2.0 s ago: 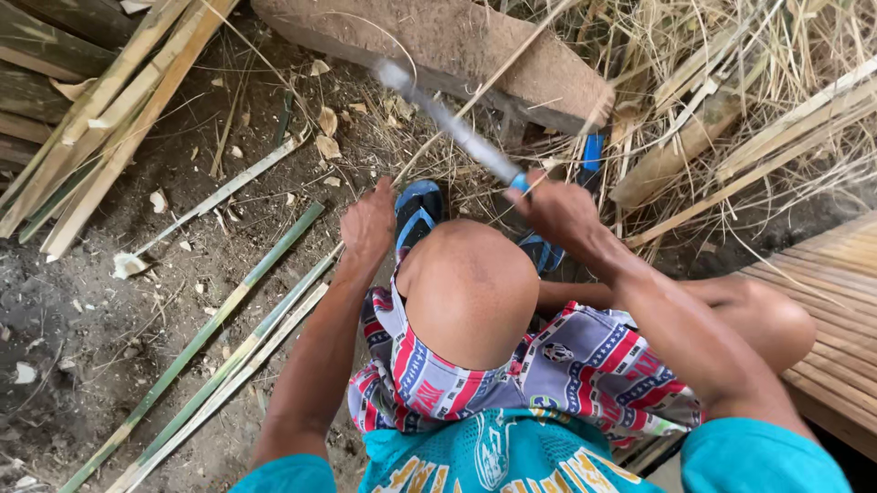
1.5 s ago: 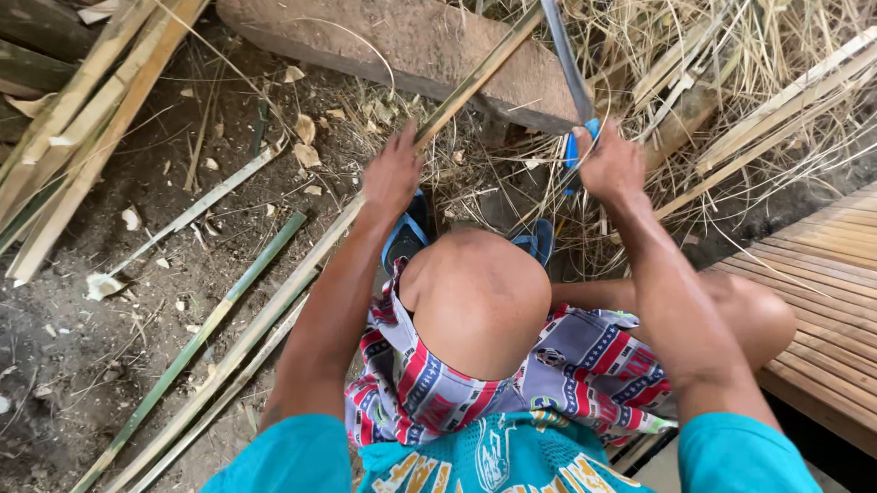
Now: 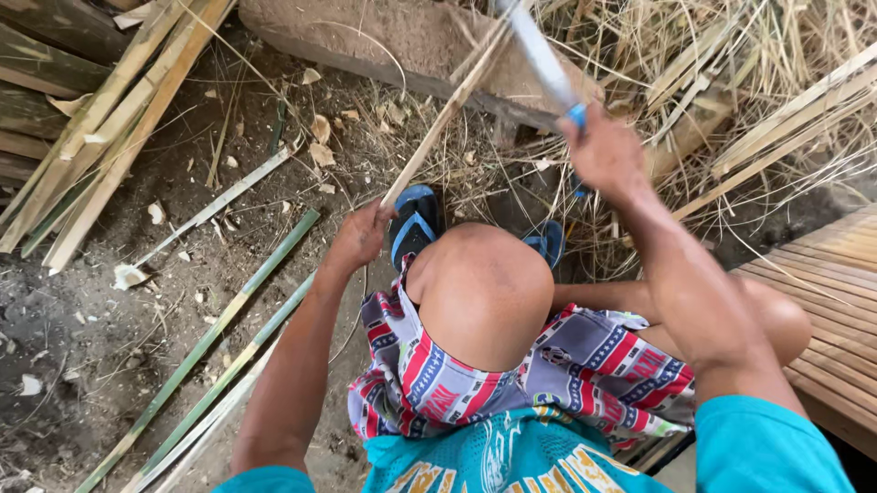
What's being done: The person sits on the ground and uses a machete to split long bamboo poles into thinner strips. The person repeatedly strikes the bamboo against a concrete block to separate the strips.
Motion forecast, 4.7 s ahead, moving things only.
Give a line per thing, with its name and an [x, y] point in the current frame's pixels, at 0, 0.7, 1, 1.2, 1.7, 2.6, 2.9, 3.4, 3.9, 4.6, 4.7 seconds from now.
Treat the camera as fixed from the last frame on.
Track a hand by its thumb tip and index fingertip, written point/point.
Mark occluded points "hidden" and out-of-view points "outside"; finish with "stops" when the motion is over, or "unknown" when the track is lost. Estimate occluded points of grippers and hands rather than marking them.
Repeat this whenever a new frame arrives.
machete with blue handle: [552, 74] [455, 157] [582, 52] [443, 143] [545, 71] [498, 90] [594, 58] [551, 73] [564, 61] [635, 65] [568, 73]
long pale bamboo strip: [374, 215] [381, 219] [367, 230] [361, 208] [359, 212] [375, 216] [365, 231] [397, 197] [364, 211] stops
left hand: [389, 208]/[389, 212] [386, 220]/[381, 224] [373, 237]/[360, 222] [388, 189]/[377, 183] [378, 199]/[370, 195] [394, 197]/[396, 201] [371, 231]/[373, 230] [441, 149]/[436, 157] [379, 212]/[369, 206] [382, 201]/[370, 203] [380, 190]/[373, 192]
right hand: [559, 127]/[586, 131] [530, 159]/[558, 155] [591, 101]/[607, 109] [501, 183]/[525, 172] [555, 131]/[581, 127] [526, 161]/[552, 155] [593, 108]/[615, 117] [550, 130]/[576, 119] [583, 122]/[604, 129] [616, 123]/[638, 132] [601, 144]/[625, 147]

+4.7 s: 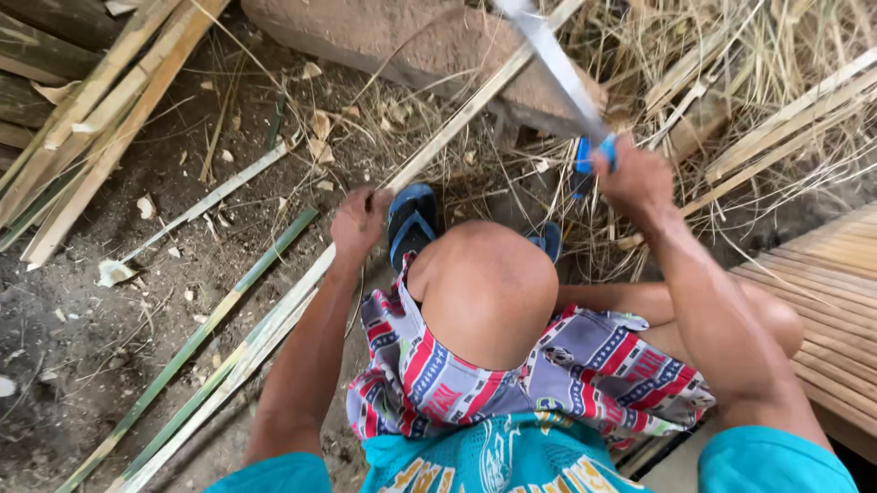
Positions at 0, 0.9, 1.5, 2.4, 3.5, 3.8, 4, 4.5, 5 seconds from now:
machete with blue handle: [569, 85] [564, 82] [581, 75] [495, 99] [447, 167] [601, 71] [526, 99] [620, 88] [545, 113]
long pale bamboo strip: [364, 215] [364, 222] [379, 225] [404, 188] [399, 202] [376, 216] [378, 212] [377, 220] [366, 223]
left hand: [379, 190]/[371, 192] [388, 213]/[381, 203] [395, 218]/[393, 192] [435, 163]/[428, 154] [412, 196]/[413, 208] [380, 225]/[382, 227] [387, 209]/[383, 229] [382, 221]/[379, 223] [382, 214]/[376, 209]
right hand: [598, 155]/[619, 159] [562, 143]/[585, 147] [591, 124]/[609, 129] [539, 159]/[559, 160] [538, 162]/[559, 158] [609, 125]/[625, 131] [554, 157]/[578, 159] [617, 140]/[623, 148] [602, 151]/[624, 156]

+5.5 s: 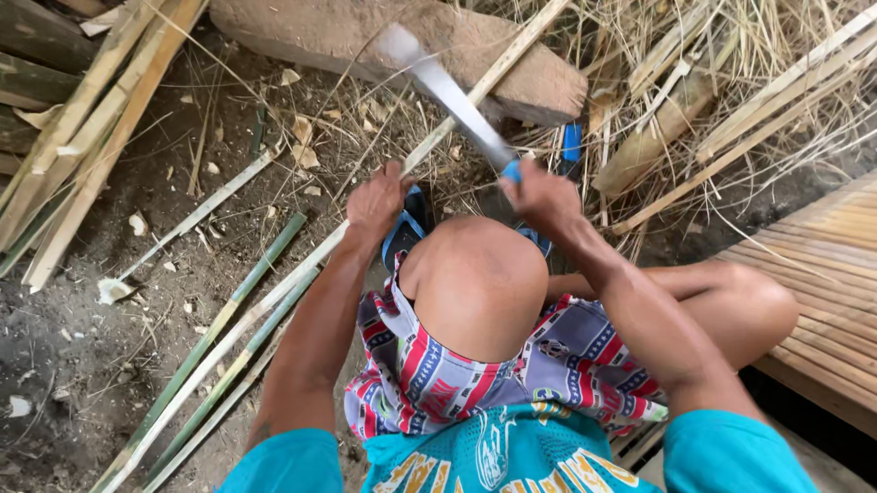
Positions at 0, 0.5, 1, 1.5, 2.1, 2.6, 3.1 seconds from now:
machete with blue handle: [466, 115] [541, 72] [443, 137] [571, 65] [429, 171] [433, 149] [580, 57]
long pale bamboo strip: [364, 210] [355, 206] [368, 207] [359, 208] [361, 204] [357, 208] [332, 217]
left hand: [409, 176]/[391, 172] [386, 205]/[370, 194] [401, 179]/[392, 177] [389, 193]/[380, 191] [392, 183]/[380, 187] [394, 172]/[385, 177] [373, 194]/[358, 175]
right hand: [511, 174]/[531, 169] [556, 137]/[574, 141] [504, 189]/[525, 182] [569, 138]/[593, 143] [499, 193]/[520, 180] [491, 181]/[512, 176] [581, 114]/[592, 119]

